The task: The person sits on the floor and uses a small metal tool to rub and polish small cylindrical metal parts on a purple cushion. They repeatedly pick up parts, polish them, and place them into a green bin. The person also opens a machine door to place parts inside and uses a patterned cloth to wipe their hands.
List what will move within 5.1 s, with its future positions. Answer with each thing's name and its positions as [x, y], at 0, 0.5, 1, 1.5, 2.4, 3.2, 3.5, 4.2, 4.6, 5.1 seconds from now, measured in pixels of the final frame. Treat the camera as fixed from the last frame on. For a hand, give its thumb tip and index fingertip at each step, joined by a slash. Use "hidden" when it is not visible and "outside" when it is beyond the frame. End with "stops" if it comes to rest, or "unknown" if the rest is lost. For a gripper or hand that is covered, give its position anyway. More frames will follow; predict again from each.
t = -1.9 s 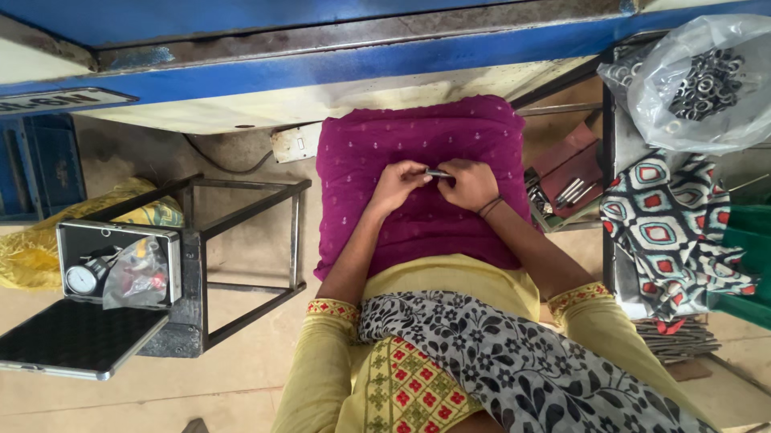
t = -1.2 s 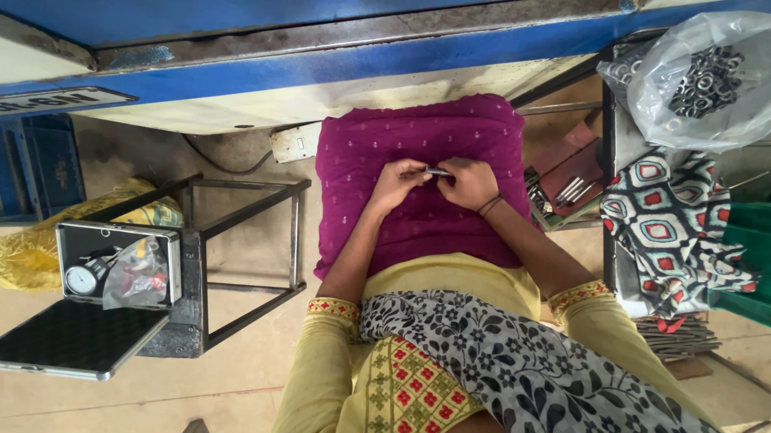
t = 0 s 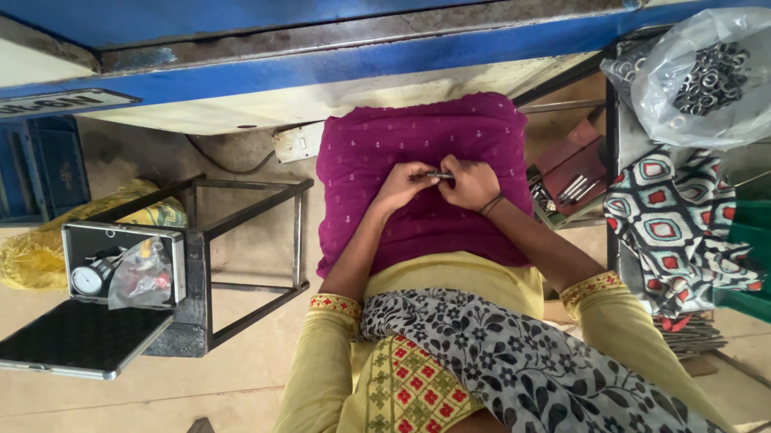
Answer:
left hand: [436, 180]/[437, 173] [426, 167]/[433, 168] [428, 172]/[440, 168] [425, 167]/[430, 157] [432, 181]/[433, 166] [434, 182]/[434, 167] [433, 181]/[433, 169] [430, 177]/[429, 170] stops

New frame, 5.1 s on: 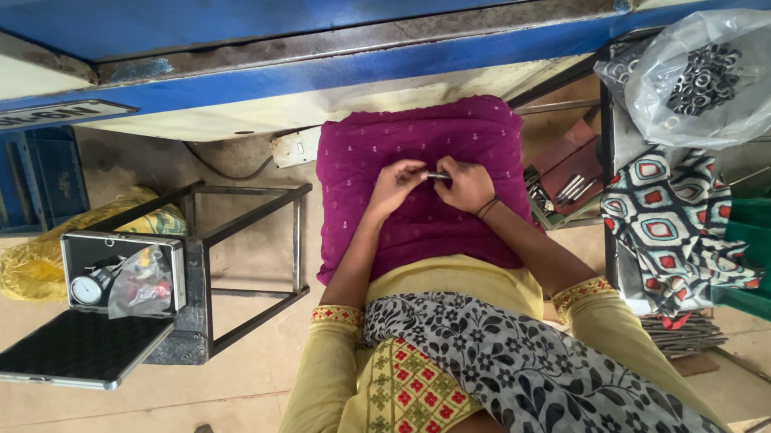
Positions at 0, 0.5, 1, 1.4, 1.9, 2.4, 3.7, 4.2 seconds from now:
small steel rod tool: [438, 176] [436, 176] [438, 176] [438, 171] [442, 173] [476, 180] [650, 215] [644, 211]
small metal ring: [425, 174] [426, 174] [430, 175] [428, 171] [434, 172] [460, 175] [625, 202] [626, 192]
left hand: [424, 176]/[425, 165] [427, 178]/[427, 169] [430, 179]/[430, 172] [426, 171]/[429, 165] [423, 172]/[432, 170] [446, 175]/[455, 173] [623, 196]/[623, 195] [626, 183]/[632, 178]
right hand: [439, 181]/[443, 170] [437, 180]/[441, 170] [437, 180]/[445, 171] [437, 176]/[442, 164] [440, 180]/[445, 165] [467, 184]/[471, 177] [636, 215]/[644, 218] [621, 206]/[620, 203]

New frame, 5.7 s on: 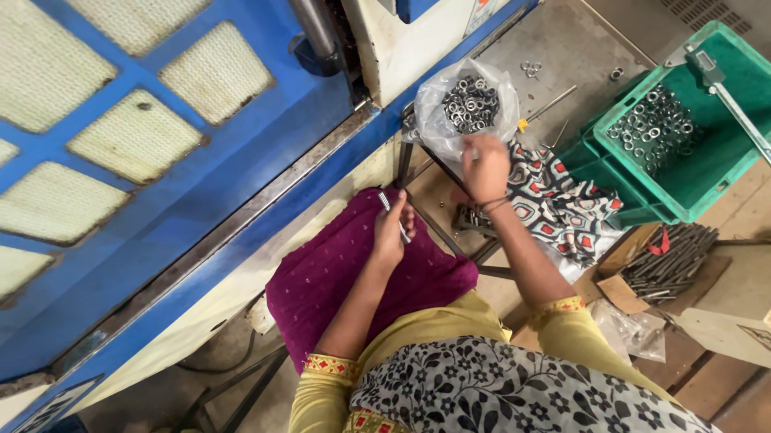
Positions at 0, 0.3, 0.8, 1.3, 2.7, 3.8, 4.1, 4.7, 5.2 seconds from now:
small steel rod tool: [394, 216] [400, 222] [388, 218] [340, 277] [307, 128] [114, 266] outside outside outside
small metal ring: hidden hidden [442, 128] [346, 256] [398, 157] [261, 200] [169, 262] hidden hidden
blue sliding machine door: [139, 144] [139, 144] [139, 144] [139, 144] [139, 144] outside outside outside outside
left hand: [403, 194]/[407, 211] [411, 201]/[409, 222] [404, 204]/[413, 197] [344, 259]/[352, 266] [324, 107]/[301, 68] [100, 241]/[150, 239] outside outside outside
right hand: [467, 149]/[465, 142] [459, 128]/[462, 125] [440, 139]/[440, 128] [350, 260]/[342, 255] [411, 154]/[403, 148] [286, 158]/[259, 181] [191, 211]/[171, 248] [58, 151]/[59, 175] [5, 148]/[18, 184]

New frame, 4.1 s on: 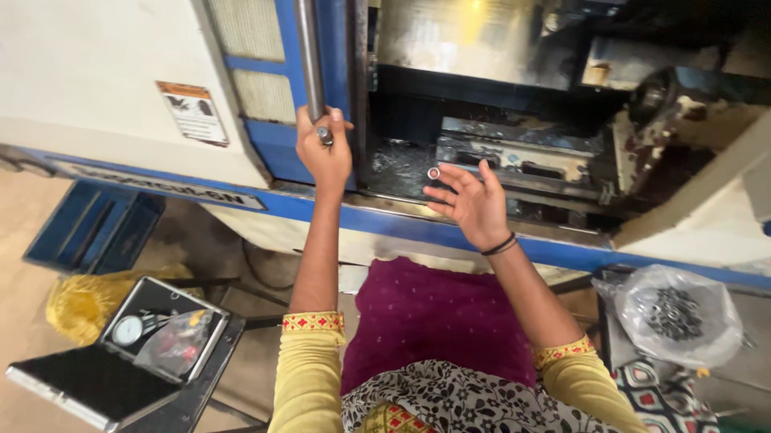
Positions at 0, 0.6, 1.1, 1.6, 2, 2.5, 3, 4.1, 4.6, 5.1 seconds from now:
small steel rod tool: [325, 136] [244, 126] [242, 122] stops
small metal ring: [434, 173] hidden hidden [424, 74] [392, 69] [381, 43] [380, 43] [376, 51] stops
small metal ring: hidden hidden [375, 59] [441, 59] [416, 48] [406, 25] [404, 22] [394, 41] stops
blue sliding machine door: [283, 84] [248, 70] [243, 75] [235, 78] [233, 80] [238, 78] [238, 79] [243, 79] stops
left hand: [338, 108]/[346, 124] [251, 100]/[250, 109] [250, 95]/[248, 102] stops
right hand: [487, 161]/[441, 167] [424, 64]/[396, 73] [407, 40]/[374, 59] [448, 48]/[438, 60] [431, 45]/[417, 48] [422, 32]/[410, 26] [417, 28]/[410, 22] [395, 60]/[399, 42] stops

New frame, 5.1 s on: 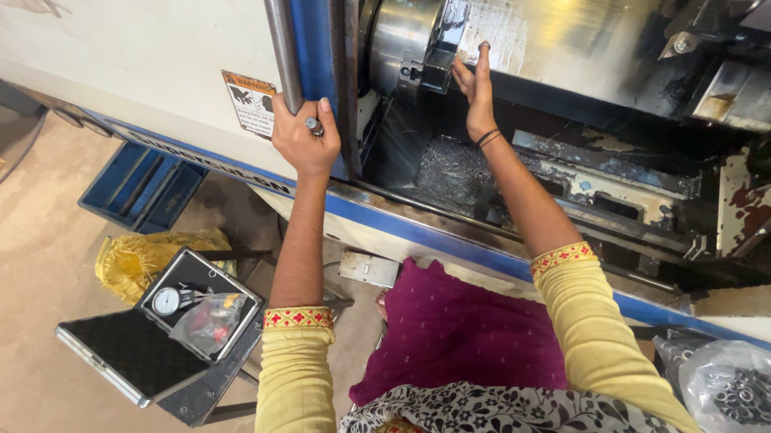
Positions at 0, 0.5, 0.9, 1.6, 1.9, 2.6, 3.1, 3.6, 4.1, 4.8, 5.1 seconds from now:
small steel rod tool: [313, 125] [312, 125] [348, 142] [546, 208] [678, 253] outside outside outside [587, 397] [478, 339] hidden
small metal ring: [484, 46] [486, 45] [478, 48] outside outside outside hidden hidden hidden hidden hidden
blue sliding machine door: [313, 72] [310, 71] [345, 72] [426, 88] [568, 116] [701, 140] [555, 215] stops
black, white and red patterned cloth: hidden hidden hidden outside outside outside outside outside outside [533, 338] [494, 327]
left hand: [324, 98]/[321, 109] [322, 97]/[321, 107] [357, 114]/[354, 124] [580, 196]/[575, 204] [727, 256]/[706, 259] outside outside [696, 415]/outside [599, 364]/[596, 402] [495, 313]/[503, 307] [488, 316]/[487, 319]
right hand: [486, 64]/[487, 45] [493, 55]/[485, 44] [478, 53]/[462, 54] [726, 195]/outside outside outside [749, 432]/outside outside outside [521, 306]/[506, 305] [495, 301]/[479, 303]

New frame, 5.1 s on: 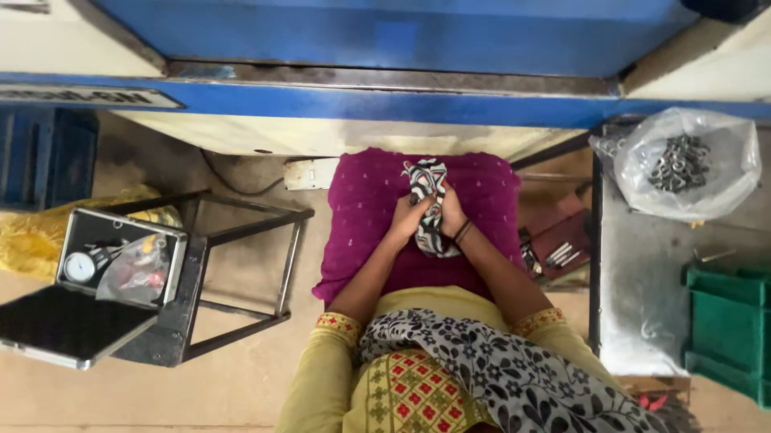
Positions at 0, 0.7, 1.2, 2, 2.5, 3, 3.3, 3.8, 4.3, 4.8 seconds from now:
small steel rod tool: hidden hidden hidden [424, 218] [523, 232] [513, 225] [501, 224] [458, 192] [409, 198] [427, 184]
black, white and red patterned cloth: [429, 204] [434, 201] [434, 215] [568, 222] [763, 287] [697, 282] [697, 290] [664, 286] stops
left hand: [431, 197]/[433, 201] [426, 189]/[409, 180] [437, 204]/[442, 200] [428, 191]/[439, 184] [546, 215]/[553, 221] [524, 193]/[542, 206] [512, 193]/[527, 199] [459, 174]/[463, 161] [406, 181]/[421, 183] [427, 187]/[428, 180]
right hand: [438, 181]/[422, 188] [448, 180]/[432, 181] [436, 189]/[421, 199] [599, 203]/[578, 211] [717, 271]/[755, 289] [684, 273]/[703, 280] [661, 280]/[706, 294] [552, 186]/[548, 182] [446, 171]/[447, 164] [440, 173]/[435, 171]

